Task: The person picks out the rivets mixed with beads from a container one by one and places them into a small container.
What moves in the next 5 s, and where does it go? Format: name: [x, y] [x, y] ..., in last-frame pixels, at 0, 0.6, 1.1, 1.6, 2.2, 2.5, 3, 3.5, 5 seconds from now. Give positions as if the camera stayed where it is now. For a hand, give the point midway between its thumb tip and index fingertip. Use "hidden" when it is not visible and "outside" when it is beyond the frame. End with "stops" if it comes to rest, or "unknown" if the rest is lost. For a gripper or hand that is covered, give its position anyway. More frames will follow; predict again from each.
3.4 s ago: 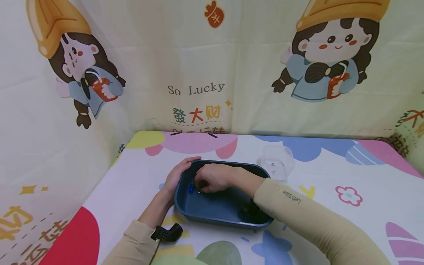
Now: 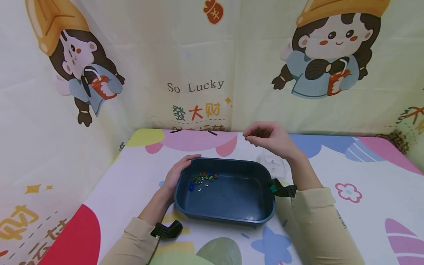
small metal rivet: [246, 139] [260, 139] [269, 140] [269, 144] hidden hidden hidden hidden hidden
right hand: [247, 139] [262, 138] [270, 139] [270, 144] [274, 147] [275, 146] [279, 143] [272, 135] [219, 151]

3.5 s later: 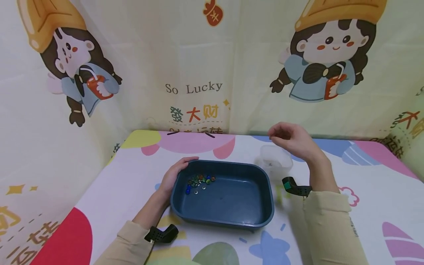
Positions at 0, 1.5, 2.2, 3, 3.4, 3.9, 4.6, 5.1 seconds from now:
right hand: [270, 137] [218, 153] [212, 161] [207, 158] [201, 169] [199, 178] [200, 185] [200, 189]

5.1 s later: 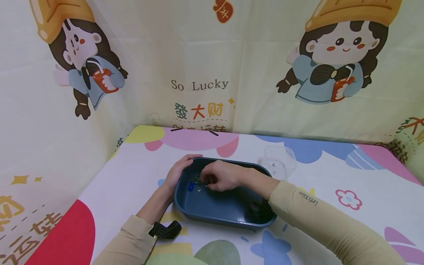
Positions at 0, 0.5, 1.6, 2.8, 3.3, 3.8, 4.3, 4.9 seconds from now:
small metal rivet: [207, 185] [206, 187] [208, 185] [219, 160] [223, 155] [233, 150] [249, 146] [262, 147]
right hand: [204, 187] [204, 190] [206, 187] [218, 161] [222, 156] [233, 152] [249, 147] [262, 147]

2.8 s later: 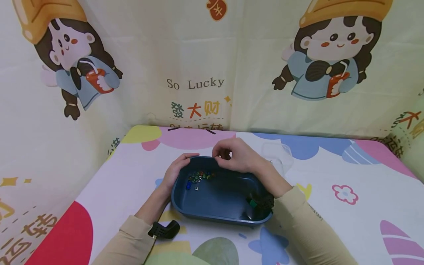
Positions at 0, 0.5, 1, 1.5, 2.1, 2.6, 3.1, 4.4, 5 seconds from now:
small metal rivet: [215, 158] [219, 153] [229, 148] [244, 144] [258, 145] [267, 147] [271, 151] hidden hidden
right hand: [215, 160] [218, 154] [229, 150] [245, 145] [258, 145] [267, 146] [271, 151] [263, 136] [239, 133]

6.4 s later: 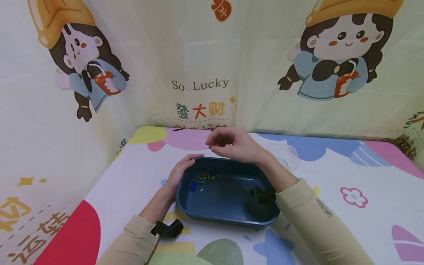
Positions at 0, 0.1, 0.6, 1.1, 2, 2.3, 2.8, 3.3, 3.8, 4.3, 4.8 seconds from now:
small metal rivet: [201, 189] [201, 189] [201, 189] [201, 189] [201, 189] [201, 189] [201, 189] [201, 189] [200, 188] [200, 173] [204, 163]
right hand: [209, 149] [207, 149] [198, 158] [197, 168] [198, 182] [197, 186] [198, 191] [199, 193] [198, 190] [199, 175] [203, 164]

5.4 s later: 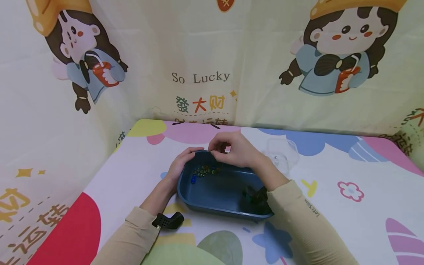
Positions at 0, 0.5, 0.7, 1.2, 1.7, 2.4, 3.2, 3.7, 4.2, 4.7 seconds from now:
small metal rivet: [211, 152] [211, 148] [213, 146] [230, 140] [239, 138] [258, 131] [275, 130] [279, 133] [280, 140] hidden
right hand: [211, 153] [212, 150] [214, 147] [231, 141] [240, 138] [260, 132] [276, 128] [280, 133] [282, 141] [282, 139]

